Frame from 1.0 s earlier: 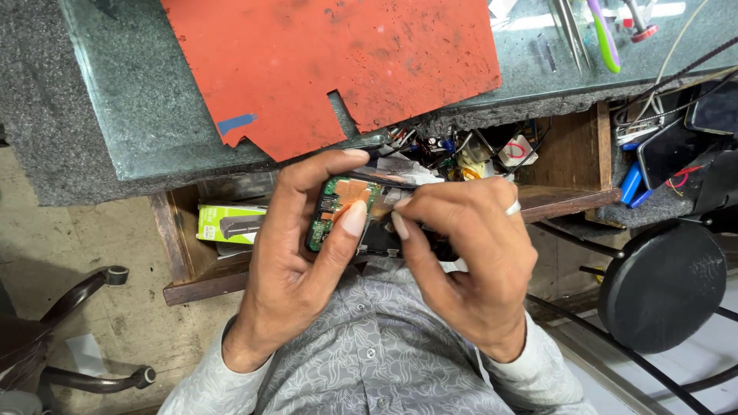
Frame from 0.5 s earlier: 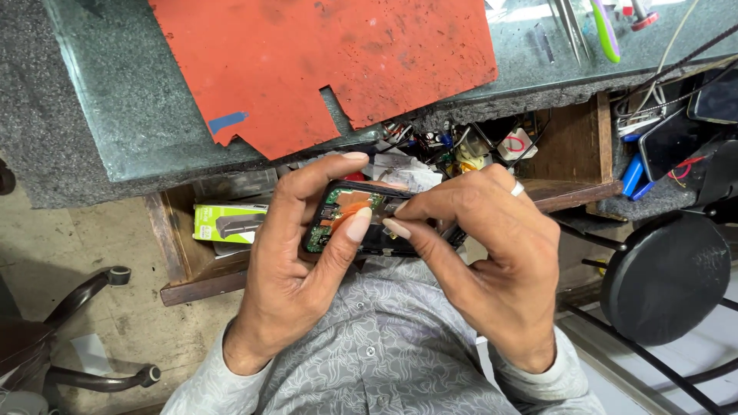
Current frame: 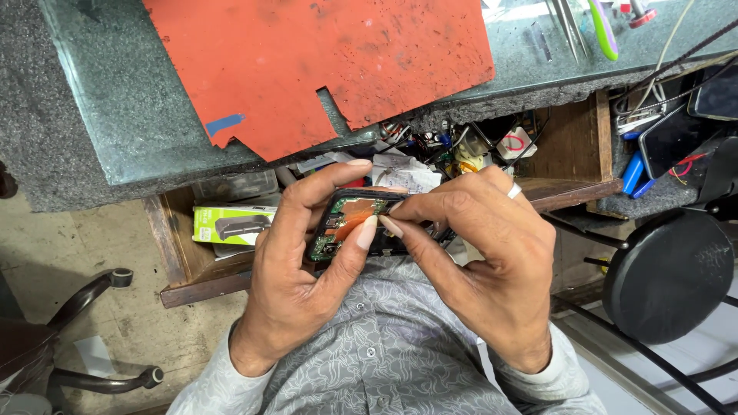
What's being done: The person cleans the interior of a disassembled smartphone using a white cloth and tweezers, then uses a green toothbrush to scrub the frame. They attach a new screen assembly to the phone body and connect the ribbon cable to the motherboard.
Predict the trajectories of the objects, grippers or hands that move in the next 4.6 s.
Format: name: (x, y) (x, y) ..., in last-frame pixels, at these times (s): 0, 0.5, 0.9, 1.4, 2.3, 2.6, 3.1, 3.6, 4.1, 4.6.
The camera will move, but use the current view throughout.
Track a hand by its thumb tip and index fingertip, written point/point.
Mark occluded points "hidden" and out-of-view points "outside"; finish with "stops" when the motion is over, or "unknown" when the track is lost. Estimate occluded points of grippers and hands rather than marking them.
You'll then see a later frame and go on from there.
black smartphone with exposed circuit board: (384, 228) (383, 225) (381, 228) (402, 239) (405, 242) (396, 240) (368, 197) (352, 63) (351, 31) (356, 8)
left hand: (368, 232)/(355, 170) (363, 227)/(341, 163) (358, 222)/(340, 145) (377, 281)/(359, 141) (405, 278)/(367, 155) (394, 274)/(356, 157) (344, 243)/(284, 101) (245, 106)/(262, 75) (230, 80)/(268, 99) (249, 55)/(259, 55)
right hand: (396, 225)/(407, 211) (390, 233)/(402, 209) (377, 276)/(379, 216) (401, 288)/(403, 197) (398, 274)/(402, 220) (391, 275)/(394, 217) (404, 272)/(416, 153) (456, 91)/(438, 38) (421, 9)/outside (434, 34)/outside

